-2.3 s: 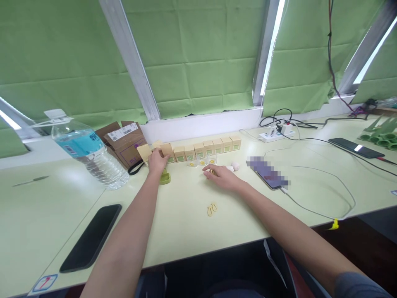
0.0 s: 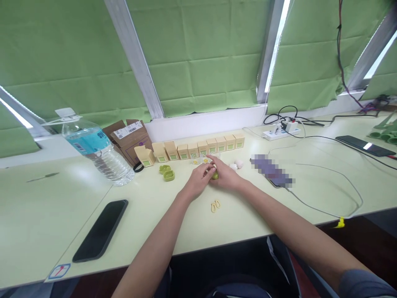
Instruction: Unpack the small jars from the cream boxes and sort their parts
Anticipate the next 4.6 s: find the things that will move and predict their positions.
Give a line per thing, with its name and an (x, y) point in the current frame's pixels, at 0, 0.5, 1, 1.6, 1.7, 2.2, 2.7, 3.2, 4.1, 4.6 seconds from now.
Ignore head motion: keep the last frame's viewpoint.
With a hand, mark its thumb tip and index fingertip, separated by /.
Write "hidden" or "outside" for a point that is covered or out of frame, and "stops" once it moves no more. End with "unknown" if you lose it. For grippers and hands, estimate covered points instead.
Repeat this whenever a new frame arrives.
small green jar: (215, 175) (212, 173) (204, 165) (205, 165) (205, 165) hidden hidden hidden hidden hidden
left hand: (216, 169)/(217, 172) (210, 167)/(209, 170) (201, 162)/(199, 165) (199, 160)/(200, 161) (200, 160)/(201, 161) (206, 165)/(207, 163) (205, 165)/(206, 163) (207, 166)/(208, 164) (206, 167)/(209, 164) (206, 168)/(211, 165)
right hand: (209, 179)/(206, 156) (207, 181)/(204, 159) (205, 170)/(205, 163) (207, 171)/(206, 160) (206, 171)/(206, 160) (207, 170)/(204, 162) (206, 171)/(205, 163) (207, 172)/(205, 163) (209, 172)/(208, 168) (210, 174)/(208, 169)

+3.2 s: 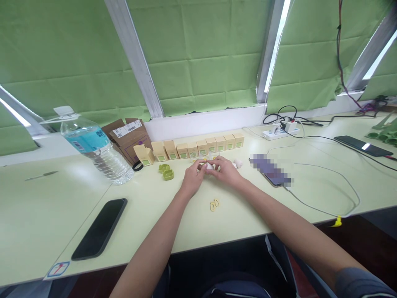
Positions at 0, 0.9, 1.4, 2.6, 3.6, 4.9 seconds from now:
small white egg-shaped piece: (209, 167) (209, 167) (210, 168) (210, 167) (208, 165) (231, 159)
right hand: (206, 171)/(205, 162) (209, 171)/(207, 168) (210, 173)/(208, 169) (209, 172)/(210, 167) (207, 168)/(207, 165) (229, 157)/(226, 153)

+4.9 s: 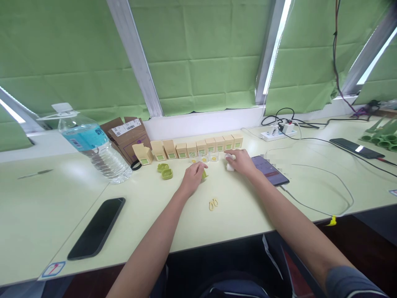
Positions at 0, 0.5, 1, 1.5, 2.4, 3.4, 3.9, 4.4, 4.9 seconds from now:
small green jar: (204, 175) (204, 174) (208, 174) (206, 173) (211, 165) (208, 169) stops
left hand: (203, 164)/(208, 169) (203, 164)/(208, 169) (207, 164)/(210, 168) (208, 164)/(207, 160) (208, 169)/(207, 164) (205, 171)/(209, 171) (206, 169)/(209, 165) (210, 176)/(213, 163) (210, 174)/(213, 162)
right hand: (228, 157)/(224, 153) (227, 158)/(225, 161) (225, 157)/(221, 157) (209, 171)/(204, 172) (215, 164)/(212, 167) (213, 170)/(211, 175) (212, 168)/(211, 170) (213, 170)/(211, 173) (214, 169)/(214, 171)

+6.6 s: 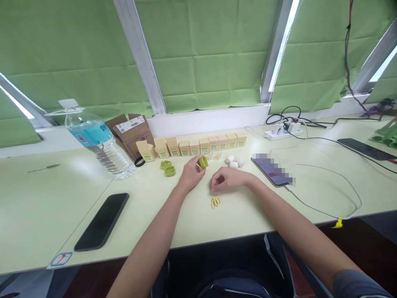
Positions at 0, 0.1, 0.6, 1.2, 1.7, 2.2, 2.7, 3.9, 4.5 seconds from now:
cream box with green label: (185, 148) (185, 148) (185, 148) (185, 148) (185, 148) (185, 148) (186, 146) (188, 144) (214, 163)
small green jar: (203, 162) (202, 163) (193, 158) (181, 163) (181, 163) hidden hidden hidden (179, 164)
left hand: (203, 170)/(205, 157) (202, 170)/(205, 158) (197, 162)/(190, 156) (183, 165)/(181, 165) (182, 165)/(180, 169) (183, 156)/(185, 156) (187, 150)/(188, 140) (192, 151)/(190, 136) (210, 170)/(216, 156)
right hand: (213, 193)/(213, 193) (212, 187)/(213, 189) (211, 184)/(213, 187) (211, 183)/(213, 187) (211, 184)/(213, 187) (212, 183)/(213, 187) (212, 183)/(213, 186) (208, 175)/(208, 179) (218, 155)/(213, 162)

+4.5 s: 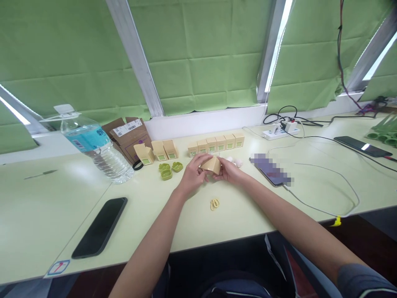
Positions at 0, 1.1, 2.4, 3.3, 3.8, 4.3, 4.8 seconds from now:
cream box with green label: (212, 165) (212, 162) (212, 168) (210, 166) (211, 167) (208, 171) (204, 171)
left hand: (208, 172)/(214, 158) (207, 163)/(208, 159) (205, 173)/(211, 163) (199, 165)/(209, 159) (210, 168)/(210, 160) (198, 160)/(202, 155) (195, 157)/(192, 152)
right hand: (216, 157)/(211, 164) (215, 160)/(215, 156) (210, 163)/(211, 162) (211, 159)/(211, 161) (211, 160)/(211, 161) (206, 171)/(208, 163) (205, 175)/(204, 163)

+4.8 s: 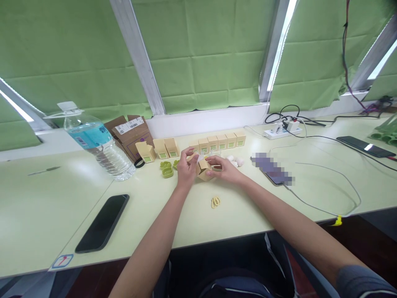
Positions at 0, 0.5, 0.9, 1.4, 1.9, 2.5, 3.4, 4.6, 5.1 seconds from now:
left hand: (197, 155)/(193, 151) (193, 157)/(193, 158) (194, 160)/(202, 161) (203, 159)/(208, 160) (203, 158)/(208, 161) (203, 158)/(208, 157) (205, 160)/(204, 162) (211, 168)/(205, 160) (211, 167)/(207, 160)
right hand: (206, 174)/(205, 161) (208, 170)/(207, 159) (210, 169)/(205, 166) (208, 172)/(204, 163) (208, 173)/(203, 162) (208, 173)/(207, 162) (209, 171)/(208, 158) (211, 170)/(206, 165) (212, 165)/(205, 162)

